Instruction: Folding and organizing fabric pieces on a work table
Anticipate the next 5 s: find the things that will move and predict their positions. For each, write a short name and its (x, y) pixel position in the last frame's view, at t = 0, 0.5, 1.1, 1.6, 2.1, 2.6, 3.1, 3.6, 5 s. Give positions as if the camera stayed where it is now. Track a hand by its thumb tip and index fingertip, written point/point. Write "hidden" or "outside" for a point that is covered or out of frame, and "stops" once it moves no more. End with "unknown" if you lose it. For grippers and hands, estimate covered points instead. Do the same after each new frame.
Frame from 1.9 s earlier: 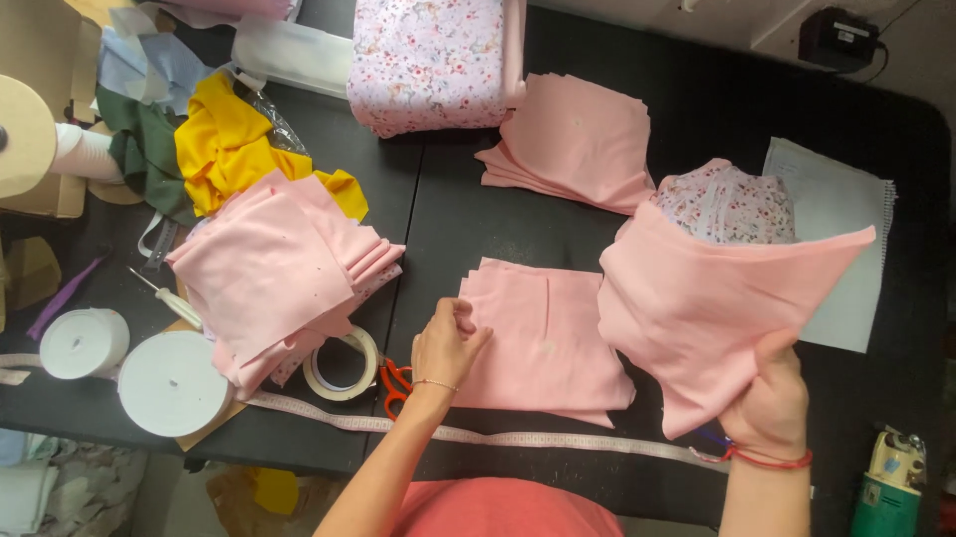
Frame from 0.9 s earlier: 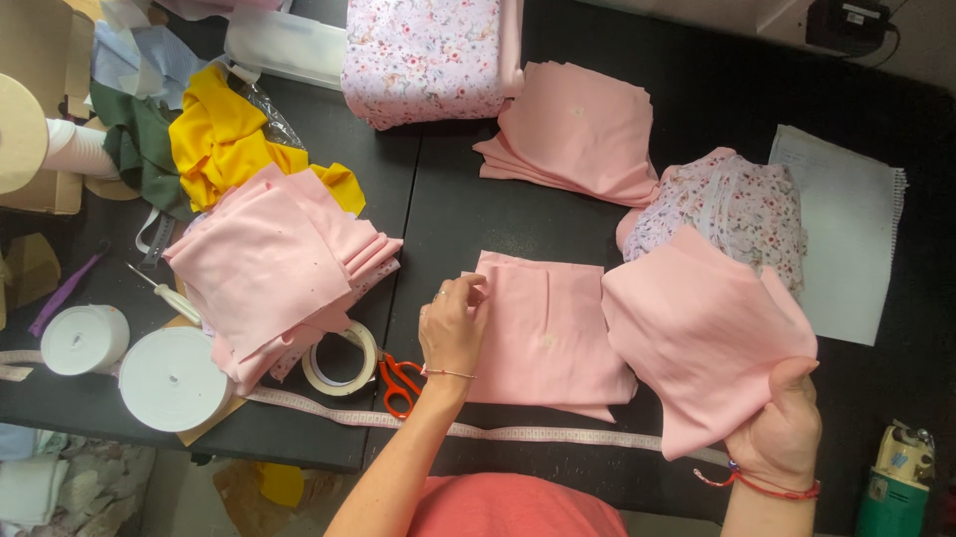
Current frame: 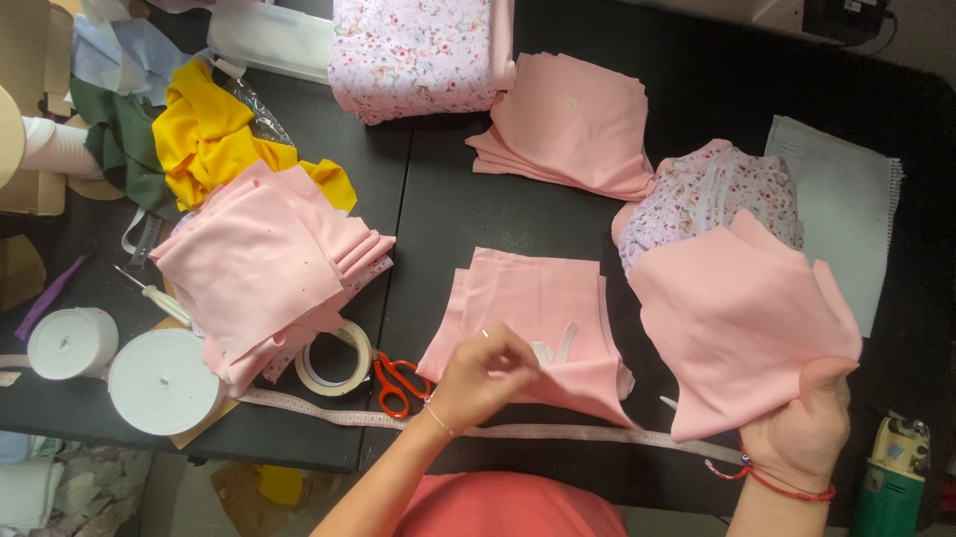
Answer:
pink cut fabric panel: (738, 322) (556, 113) (556, 113) hidden hidden hidden hidden hidden hidden
pink cut fabric panel: (556, 379) (538, 324) (704, 77) (571, 105) (571, 105) (571, 105) (571, 105) (571, 105) hidden
pink cut fabric panel: (529, 298) (529, 298) (529, 298) (517, 305) (549, 389) (532, 318) (537, 310) (700, 57) hidden
left hand: (530, 371)/(528, 370) (451, 379)/(454, 381) (443, 344)/(444, 330) (499, 323)/(495, 317) (496, 395)/(500, 398) (483, 361)/(477, 316) (499, 358)/(492, 351) (465, 328)/(445, 296) (603, 271)/(609, 229)
right hand: (846, 361)/(826, 275) (491, 420)/(478, 360) (764, 67)/(734, 53) (530, 305)/(524, 241) (594, 404)/(580, 402) (521, 411)/(512, 350) (526, 383)/(518, 339) (743, 33)/outside (680, 271)/(766, 210)

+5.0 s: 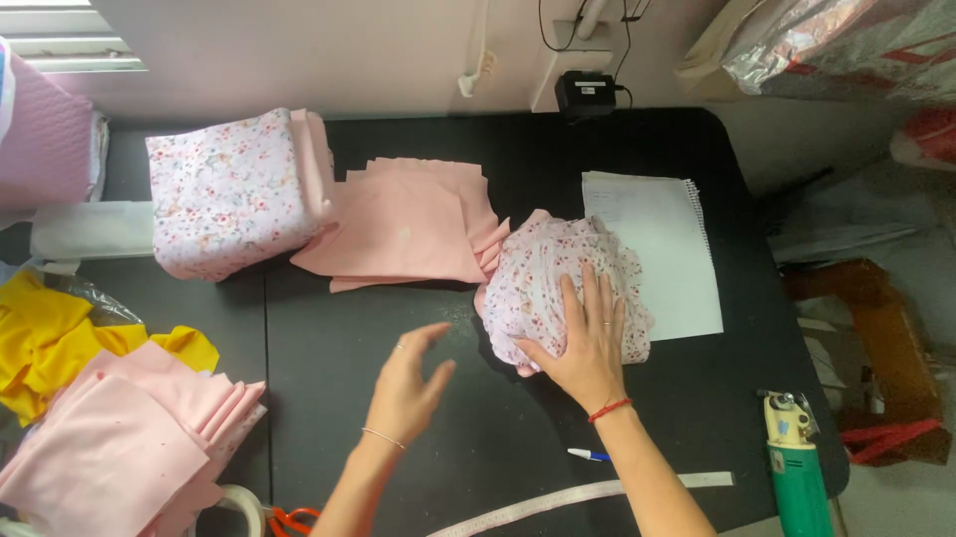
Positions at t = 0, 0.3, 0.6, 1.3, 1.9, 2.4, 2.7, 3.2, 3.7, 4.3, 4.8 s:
stack of small pink fabric pieces: hidden hidden hidden (549, 253) (648, 267) (576, 288) (524, 432) (395, 464) (380, 451) (386, 464) (390, 456)
bundle of floral fabric pieces: (562, 283) (562, 286) (623, 277) (581, 272) (691, 250) (650, 276) (581, 292) (550, 305) stops
left hand: (450, 365)/(446, 325) (517, 386)/(503, 346) (528, 375)/(496, 342) (631, 296)/(560, 262) (708, 338)/(677, 267) (588, 336)/(567, 299) (479, 490)/(490, 407) (440, 510)/(433, 475) (389, 470)/(399, 477) (367, 519)/(386, 514) outside/(429, 502)
right hand: (519, 343)/(562, 275) (557, 324)/(569, 275) (655, 277)/(642, 265) (690, 273)/(636, 245) (714, 293)/(688, 267) (686, 285)/(675, 276) (637, 386)/(641, 329) (463, 513)/(456, 460) (414, 495)/(423, 448) (443, 507)/(449, 495) (452, 492)/(453, 485)

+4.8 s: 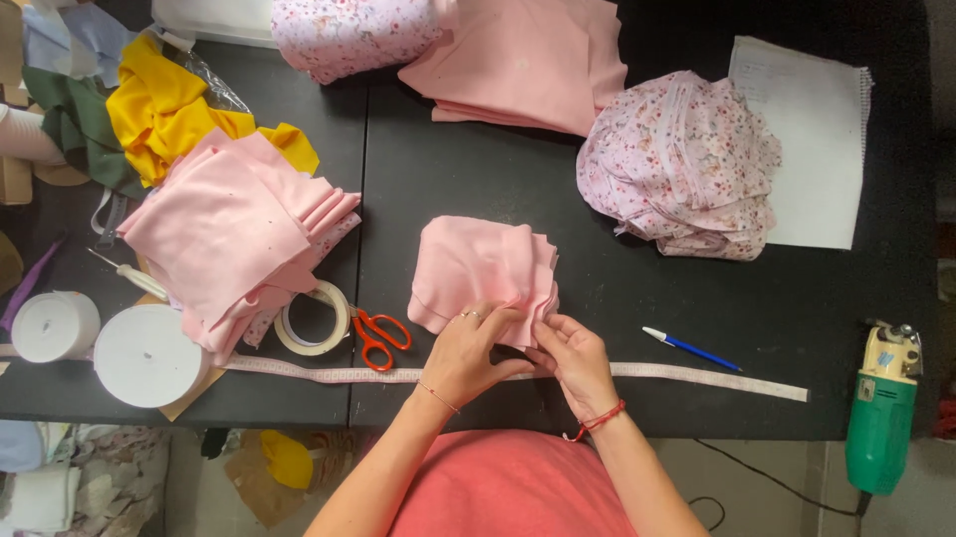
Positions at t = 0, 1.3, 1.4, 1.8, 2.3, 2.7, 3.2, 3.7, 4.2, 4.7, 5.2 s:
stack of small pink fabric pieces: (484, 277) (484, 281) (485, 280) (483, 280) (482, 279) (485, 279) (484, 280) (485, 278) (494, 288) (539, 73) (516, 36)
left hand: (530, 361)/(523, 319) (506, 334)/(497, 318) (519, 351)/(499, 319) (497, 325)/(494, 328) (497, 335)/(496, 315) (496, 328)/(498, 319) (499, 325)/(501, 314) (516, 339)/(501, 300) (453, 278)/(420, 250) outside (705, 210)/(759, 147)
right hand: (535, 326)/(534, 323) (525, 330)/(525, 323) (523, 331)/(522, 322) (524, 329)/(523, 322) (525, 330)/(523, 322) (522, 337)/(523, 324) (523, 338)/(523, 319) (525, 331)/(522, 316) (519, 309)/(529, 298) (626, 248)/(634, 220) (789, 148)/(771, 158)

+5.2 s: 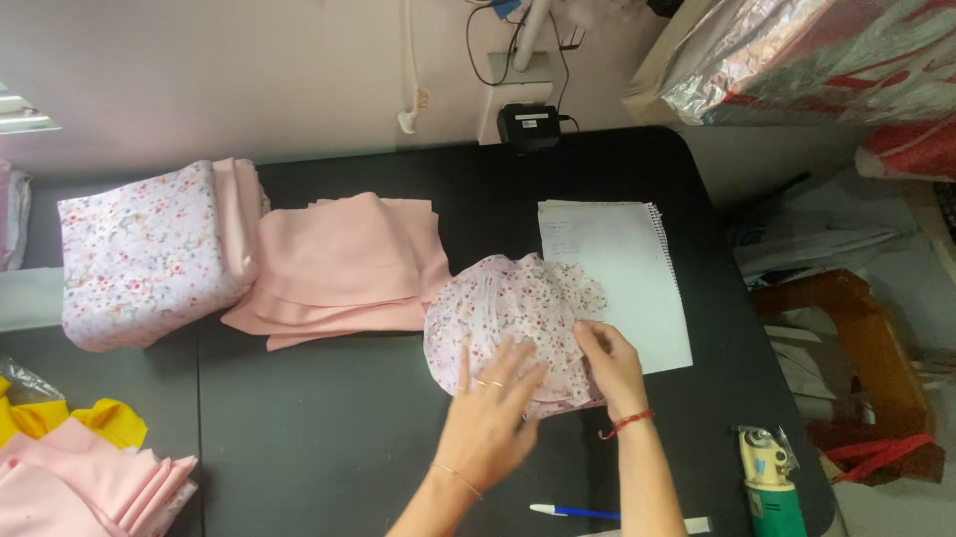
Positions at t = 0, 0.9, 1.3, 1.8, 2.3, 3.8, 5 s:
bundle of floral fabric pieces: (511, 325) (525, 309) (525, 307) (444, 310) (419, 338) (314, 447) (327, 463)
stack of floral fabric pieces: hidden hidden hidden (558, 354) (522, 336) (513, 340) (513, 340)
left hand: (519, 413)/(537, 358) (495, 311)/(497, 277) (504, 342)/(501, 293) (512, 355)/(477, 331) (416, 390)/(422, 370) outside/(292, 488) outside/(296, 478)
right hand: (581, 327)/(579, 327) (579, 343)/(562, 336) (599, 293)/(590, 272) (541, 330)/(509, 319) (553, 349)/(567, 319) (312, 507)/(318, 465) (337, 492)/(337, 456)

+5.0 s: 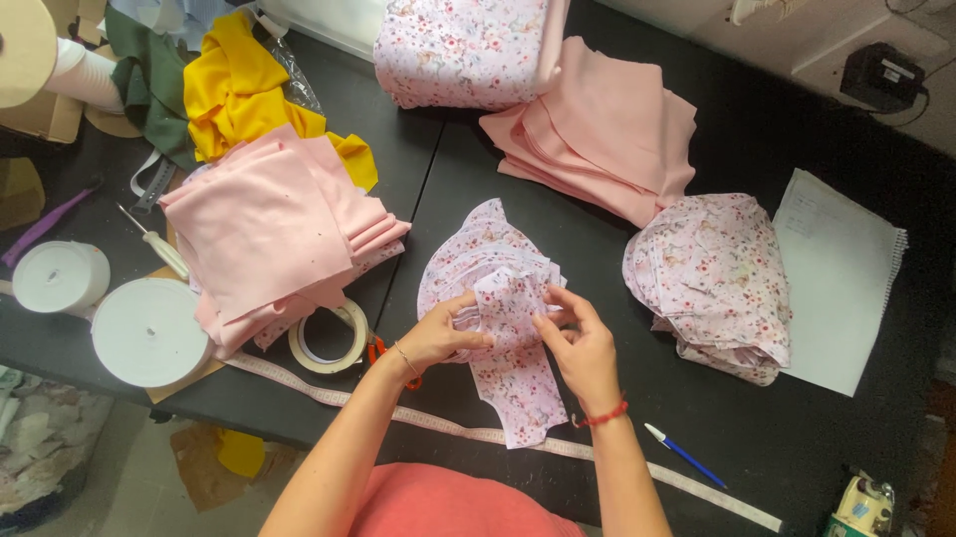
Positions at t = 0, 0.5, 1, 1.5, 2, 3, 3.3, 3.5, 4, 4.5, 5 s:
bundle of floral fabric pieces: (493, 298) (491, 299) (493, 294) (501, 264) (515, 288) (502, 307) (500, 301) (501, 304) (498, 304) (500, 306) (502, 311)
left hand: (497, 342)/(502, 293) (467, 350)/(497, 293) (493, 320)/(496, 280) (489, 247)/(490, 209) (497, 289)/(498, 249) (549, 398)/(541, 338) (517, 355)/(505, 363) (508, 340)/(477, 356) (522, 384)/(516, 349) (516, 372)/(521, 356) (471, 314)/(453, 300)
right hand: (542, 322)/(552, 293) (542, 323)/(558, 295) (569, 403)/(558, 421) (569, 399)/(555, 397) (573, 363)/(556, 354) (567, 390)/(543, 370) (558, 393)/(536, 375) (564, 393)/(553, 389) (525, 386)/(527, 382) (532, 386)/(526, 391) (541, 411)/(550, 408)

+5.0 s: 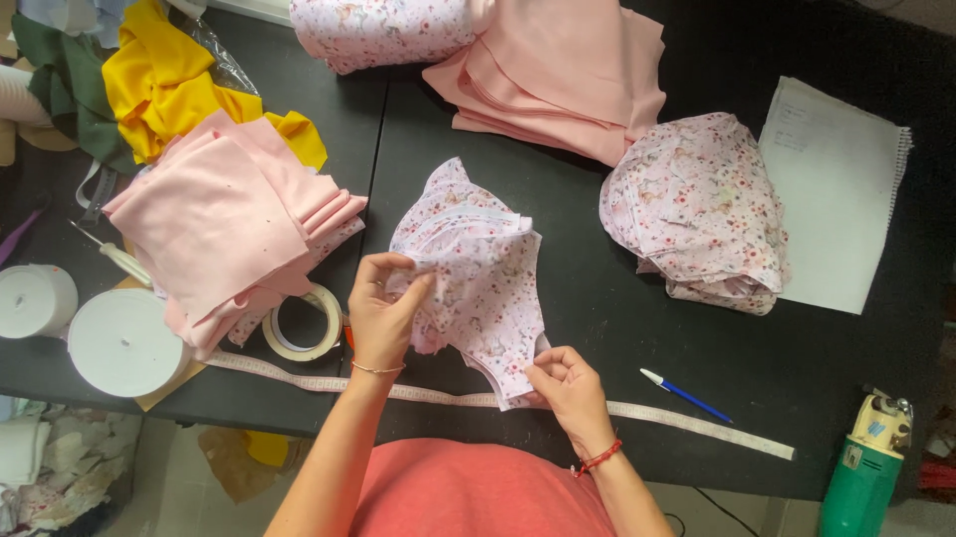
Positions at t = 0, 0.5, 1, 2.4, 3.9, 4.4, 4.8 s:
bundle of floral fabric pieces: (469, 272) (472, 268) (466, 264) (468, 272) (463, 205) outside (631, 16)
left hand: (432, 278)/(410, 267) (471, 305)/(446, 264) (480, 352)/(494, 293) (397, 271)/(397, 267) (490, 276)/(470, 214) (591, 28)/outside (574, 116)/(632, 44)
right hand: (526, 369)/(535, 365) (516, 341)/(515, 337) (538, 322)/(523, 320) (536, 338)/(540, 313) (512, 251)/(504, 242) (739, 279)/(733, 265) (747, 200)/(767, 214)

